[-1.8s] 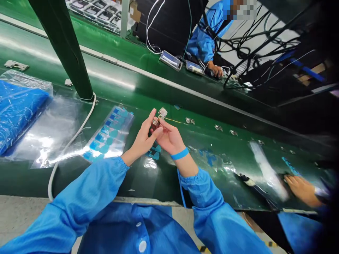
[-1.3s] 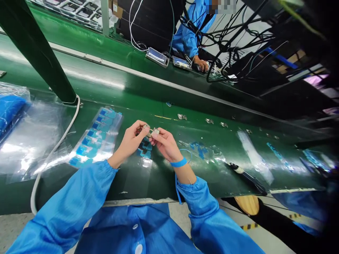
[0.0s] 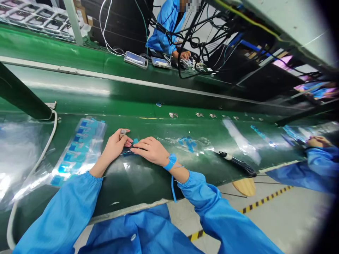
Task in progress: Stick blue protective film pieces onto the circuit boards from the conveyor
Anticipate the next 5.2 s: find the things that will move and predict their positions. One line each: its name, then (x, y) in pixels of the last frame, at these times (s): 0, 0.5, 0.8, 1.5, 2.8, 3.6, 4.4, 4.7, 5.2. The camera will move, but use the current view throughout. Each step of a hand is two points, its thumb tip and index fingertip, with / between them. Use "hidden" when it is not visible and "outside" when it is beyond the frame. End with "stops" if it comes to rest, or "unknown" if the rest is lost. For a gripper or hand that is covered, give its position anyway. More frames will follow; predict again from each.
small circuit board: (123, 133) (128, 137) (124, 138) (125, 138) (135, 140) stops
left hand: (128, 137)/(130, 132) (137, 138)/(133, 133) (137, 139)/(130, 134) (138, 138)/(131, 134) (132, 131)/(137, 132) stops
right hand: (137, 151)/(130, 153) (138, 140)/(140, 140) (140, 140)/(141, 142) (142, 139)/(142, 143) (138, 144)/(140, 146) stops

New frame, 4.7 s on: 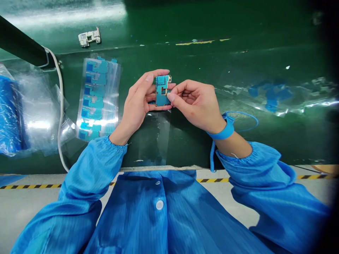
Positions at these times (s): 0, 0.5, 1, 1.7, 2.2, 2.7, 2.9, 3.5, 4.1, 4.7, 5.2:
small circuit board: (163, 90) (163, 91) (163, 91) (163, 90) (164, 90) (165, 90) (165, 89) (172, 75) (168, 89) (167, 87) (165, 89)
blue protective film piece: (162, 91) (162, 91) (162, 91) (163, 91) (163, 91) (164, 91) (165, 90) (171, 76) (168, 90) (166, 88) (165, 90)
left hand: (155, 70)/(168, 73) (155, 71)/(168, 74) (156, 71)/(169, 74) (154, 72)/(168, 74) (154, 74)/(168, 75) (167, 82)/(168, 74) (168, 81)/(167, 74) (175, 89)/(162, 63) (170, 84)/(162, 78) (154, 74)/(161, 74) (170, 84)/(164, 76)
right hand: (163, 96)/(171, 100) (163, 96)/(171, 101) (164, 96)/(172, 101) (163, 98)/(171, 101) (163, 98)/(172, 101) (164, 98)/(172, 102) (164, 97)/(171, 101) (177, 84)/(176, 88) (165, 99)/(171, 102) (164, 99)/(168, 104) (165, 99)/(169, 105)

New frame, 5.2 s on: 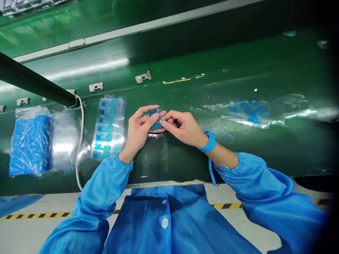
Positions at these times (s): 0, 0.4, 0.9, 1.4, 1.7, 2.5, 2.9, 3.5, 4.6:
small circuit board: (156, 119) (181, 67) (187, 69) (199, 72) stops
blue protective film piece: (156, 120) (181, 67) (186, 69) (199, 72) stops
small circuit board: (143, 77) (143, 77) (143, 66) (126, 110) (134, 111) (147, 119) (148, 121) (153, 117) (160, 124)
blue protective film piece: hidden (156, 126) (156, 126) (156, 126) (152, 127) (169, 112) (163, 119) (169, 110) (162, 122)
left hand: (160, 115)/(157, 108) (146, 107)/(139, 100) (140, 105)/(142, 101) (133, 101)/(137, 96) (143, 105)/(144, 107) (159, 111)/(159, 115) (166, 116)/(157, 120) (157, 109)/(157, 105) (157, 111)/(167, 110)
right hand: (159, 124)/(164, 128) (178, 71)/(182, 64) (141, 74)/(143, 69) (153, 125)/(151, 113) (158, 130)/(152, 123) (165, 121)/(172, 118) (169, 120)/(171, 123) (169, 116)/(175, 118) (163, 129)/(169, 129)

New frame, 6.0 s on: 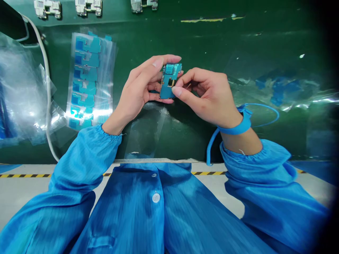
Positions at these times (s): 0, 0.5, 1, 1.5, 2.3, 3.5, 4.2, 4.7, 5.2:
small circuit board: (169, 81) (170, 82) (170, 81) (170, 82) (170, 83) (170, 64) (164, 78) (166, 77) (176, 80)
blue protective film piece: (169, 81) (170, 82) (170, 81) (170, 82) (170, 83) (169, 63) (163, 77) (165, 77) (175, 81)
left hand: (168, 56)/(180, 62) (170, 56)/(181, 62) (169, 56)/(182, 62) (169, 57)/(182, 63) (166, 58)/(183, 64) (178, 79)/(167, 41) (175, 67)/(169, 57) (178, 70)/(170, 60) (176, 64)/(179, 57)
right hand: (170, 92)/(177, 93) (171, 91)/(177, 94) (171, 92)/(178, 94) (166, 97)/(178, 93) (168, 95)/(178, 97) (180, 76)/(175, 82) (168, 90)/(173, 96) (168, 86)/(174, 96) (181, 77)/(184, 57)

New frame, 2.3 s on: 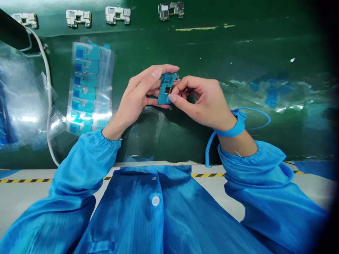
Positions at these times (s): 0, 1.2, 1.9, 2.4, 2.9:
small circuit board: (167, 88) (165, 71) (160, 84) (163, 83) (172, 85)
blue protective film piece: (167, 88) (165, 71) (160, 83) (162, 83) (171, 86)
left hand: (162, 66)/(178, 71) (173, 86)/(163, 50) (170, 75)/(165, 64) (173, 77)/(167, 66) (171, 72)/(174, 64)
right hand: (165, 100)/(175, 101) (176, 82)/(172, 88) (165, 95)/(170, 101) (165, 92)/(171, 100) (177, 83)/(178, 65)

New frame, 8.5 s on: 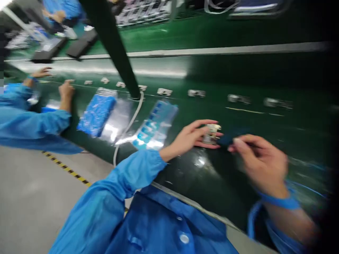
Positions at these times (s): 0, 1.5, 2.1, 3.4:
small circuit board: (212, 134) (219, 138) stops
blue protective film piece: (230, 138) (220, 139) stops
left hand: (214, 128)/(219, 123) (217, 128)/(225, 127) stops
right hand: (234, 140)/(239, 145) (225, 145)/(225, 149) stops

